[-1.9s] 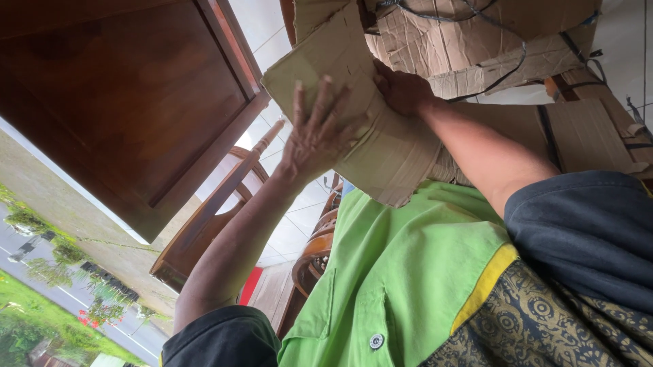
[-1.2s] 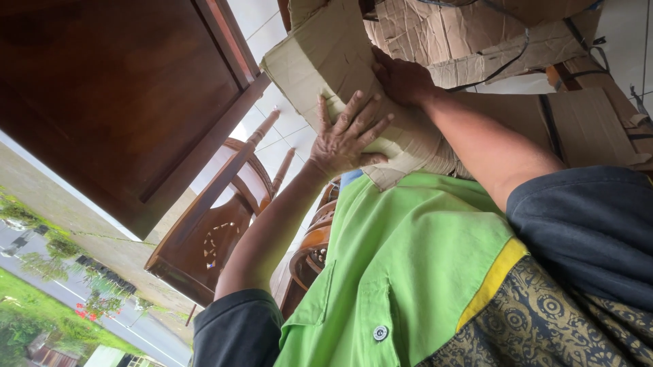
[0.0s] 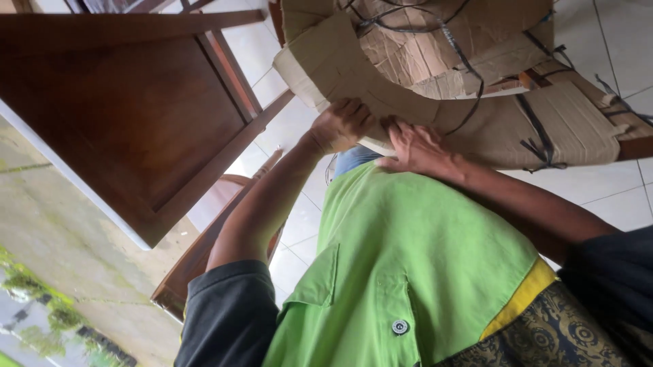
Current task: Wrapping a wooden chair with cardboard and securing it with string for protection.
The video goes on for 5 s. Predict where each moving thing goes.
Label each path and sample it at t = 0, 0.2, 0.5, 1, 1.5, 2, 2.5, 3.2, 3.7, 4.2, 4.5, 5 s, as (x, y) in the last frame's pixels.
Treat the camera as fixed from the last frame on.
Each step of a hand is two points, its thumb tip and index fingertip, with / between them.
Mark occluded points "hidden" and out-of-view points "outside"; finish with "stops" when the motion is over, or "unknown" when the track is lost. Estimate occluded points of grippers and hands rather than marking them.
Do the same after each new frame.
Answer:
creased cardboard sheet: (359, 94) (362, 90) (361, 92) (358, 94) (364, 89) (371, 77) (356, 81) (364, 81) (326, 93) (339, 96) stops
black string: (471, 69) (471, 69) (471, 69) (471, 69) (471, 69) (471, 69) (471, 69) (501, 102) (419, 62) (412, 61) (384, 63) (346, 67)
left hand: (370, 118)/(363, 122) (351, 107)/(344, 115) (317, 78)/(316, 94) (337, 107)/(325, 70) (321, 72)/(301, 69) (362, 81)/(358, 53) (362, 75)/(359, 70) (365, 75)/(356, 78) (355, 77)/(345, 63) (294, 62)/(309, 61) (329, 64)/(345, 63) (339, 58)/(350, 58)
right hand: (375, 160)/(382, 119) (385, 161)/(389, 123) (390, 163)/(389, 127) (385, 160)/(387, 124) (384, 151)/(390, 126) (402, 29)/(383, 17) (368, 8)/(349, 6) (534, 31)/(525, 15) (345, 63)/(341, 63) (335, 59)/(335, 60) (335, 55)/(336, 59) (342, 52)/(344, 58)

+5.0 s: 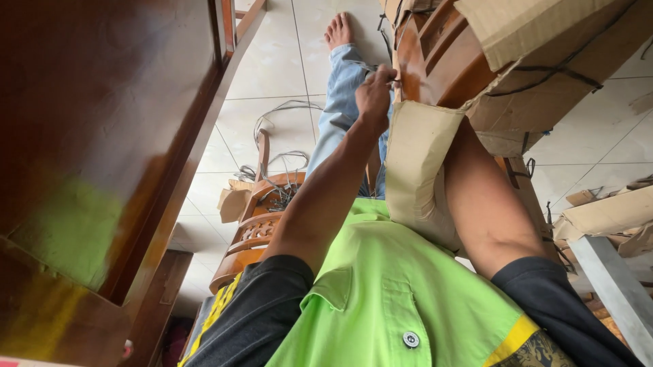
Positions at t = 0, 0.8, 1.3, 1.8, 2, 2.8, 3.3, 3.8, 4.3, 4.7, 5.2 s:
creased cardboard sheet: (420, 168) (405, 165) (411, 165) (403, 162) (411, 178) (402, 184) (399, 154) (400, 169) (392, 157) (397, 158) (392, 150)
black string: (382, 73) (364, 105) (378, 142) (420, 113) (444, 129) (433, 143) (397, 125) (380, 140) (378, 152) (383, 154) (394, 136)
left hand: (387, 67)/(396, 71) (347, 118)/(360, 114) (374, 178)/(390, 180) (428, 158)/(431, 158) (430, 156)/(435, 153) (434, 172)/(433, 164) (389, 146)/(391, 152) (425, 188)/(429, 181) (451, 193)/(435, 194) (464, 195)/(446, 195) (451, 188)/(442, 188)
right hand: (411, 85)/(401, 82) (390, 179)/(421, 149) (382, 166)/(417, 146) (412, 166)/(422, 150) (491, 167)/(497, 148) (484, 234)/(478, 229) (432, 230)/(421, 225) (497, 177)/(493, 145) (470, 103)/(435, 75) (472, 123)/(452, 81) (445, 178)/(452, 157)

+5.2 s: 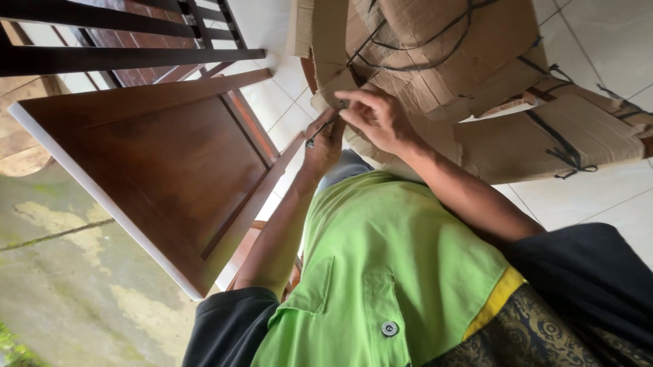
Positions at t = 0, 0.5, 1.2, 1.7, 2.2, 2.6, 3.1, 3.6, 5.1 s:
black string: (331, 120) (337, 115) (316, 96) (333, 118) (338, 105) (337, 118) (337, 128) (336, 132) (331, 127)
left hand: (346, 113)/(350, 119) (345, 115)/(347, 120) (324, 103)/(326, 104) (326, 121)/(326, 111) (345, 129)/(335, 129) (334, 129)/(332, 124) (334, 136)/(341, 137) (335, 145)/(336, 144) (306, 152)/(305, 169)
right hand: (344, 111)/(341, 99) (358, 107)/(355, 111) (338, 120)/(334, 116) (346, 121)/(345, 123) (336, 121)/(337, 125) (336, 119)/(337, 123) (336, 120)/(338, 124) (335, 121)/(338, 125) (343, 98)/(338, 96)

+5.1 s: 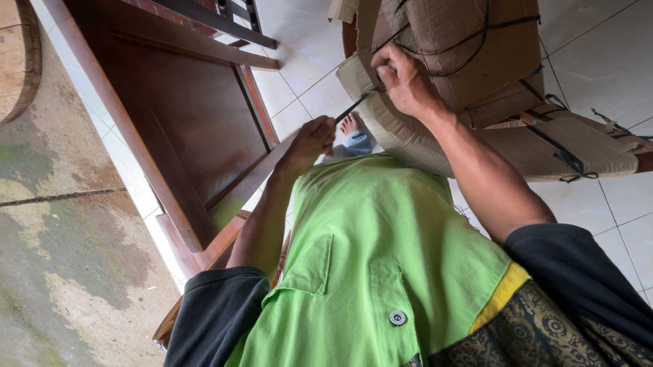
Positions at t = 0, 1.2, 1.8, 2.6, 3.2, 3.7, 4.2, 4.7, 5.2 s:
black string: (363, 98) (359, 100) (362, 82) (384, 67) (380, 82) (377, 78) (373, 87) (379, 94) (376, 94)
left hand: (333, 120)/(328, 137) (294, 99)/(314, 93) (366, 90)/(373, 92) (381, 77)/(382, 63) (377, 86)/(377, 94) (370, 82)/(372, 89) (365, 93)/(371, 83) (369, 95)/(370, 85) (365, 98)/(370, 88)
right hand: (381, 70)/(376, 67) (392, 79)/(389, 95) (389, 79)/(383, 93) (390, 80)/(401, 91) (385, 71)/(391, 74) (379, 89)/(380, 92) (378, 91)/(377, 87) (375, 89)/(371, 92) (380, 76)/(379, 91)

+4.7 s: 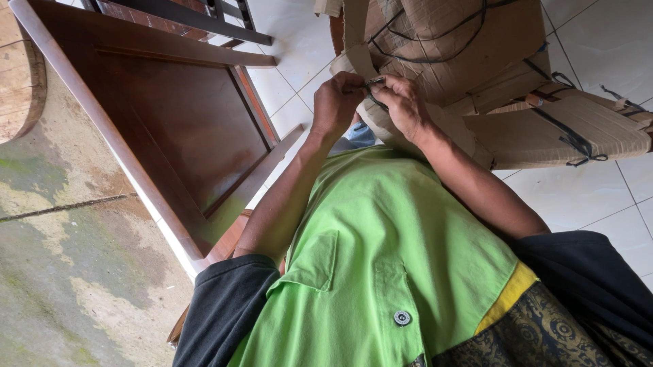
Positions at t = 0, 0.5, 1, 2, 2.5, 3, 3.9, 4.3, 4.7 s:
black string: (371, 90) (369, 90) (368, 89) (368, 89) (361, 90) (361, 92) (356, 87) (364, 90) (363, 94)
left hand: (362, 91)/(363, 81) (358, 95)/(362, 84) (362, 93)/(362, 81) (363, 99)/(365, 80) (362, 98)/(361, 78) (360, 96)/(360, 83) (359, 96)/(354, 85) (349, 107)/(352, 93) (344, 117)/(347, 100)
right hand: (366, 85)/(364, 88) (371, 72)/(372, 86) (376, 70)/(374, 84) (369, 99)/(372, 79) (369, 95)/(365, 90) (369, 97)/(358, 94) (359, 84)/(362, 87) (379, 62)/(385, 75) (381, 61)/(385, 74)

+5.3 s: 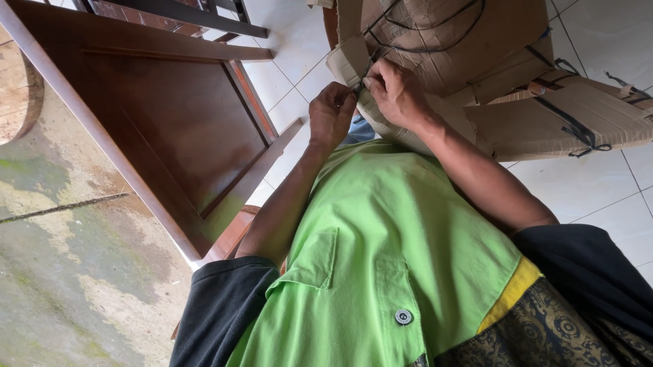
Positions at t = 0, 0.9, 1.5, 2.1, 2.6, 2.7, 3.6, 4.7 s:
creased cardboard sheet: (392, 116) (392, 116) (392, 116) (398, 103) (405, 96) (404, 95) (406, 98) (413, 94)
black string: (455, 43) (455, 43) (455, 43) (455, 43) (455, 43) (455, 43) (455, 43) (467, 24)
left hand: (350, 98)/(352, 97) (360, 95)/(351, 102) (350, 105)/(337, 120) (408, 147)/(418, 125) (418, 135)/(417, 129) (420, 138)/(416, 130) (421, 124)/(414, 121) (426, 119)/(416, 119)
right hand: (367, 79)/(374, 82) (363, 65)/(366, 67) (386, 52)/(390, 61) (456, 161)/(459, 131) (426, 154)/(428, 125) (420, 151)/(424, 131) (449, 100)/(453, 101) (436, 49)/(434, 32)

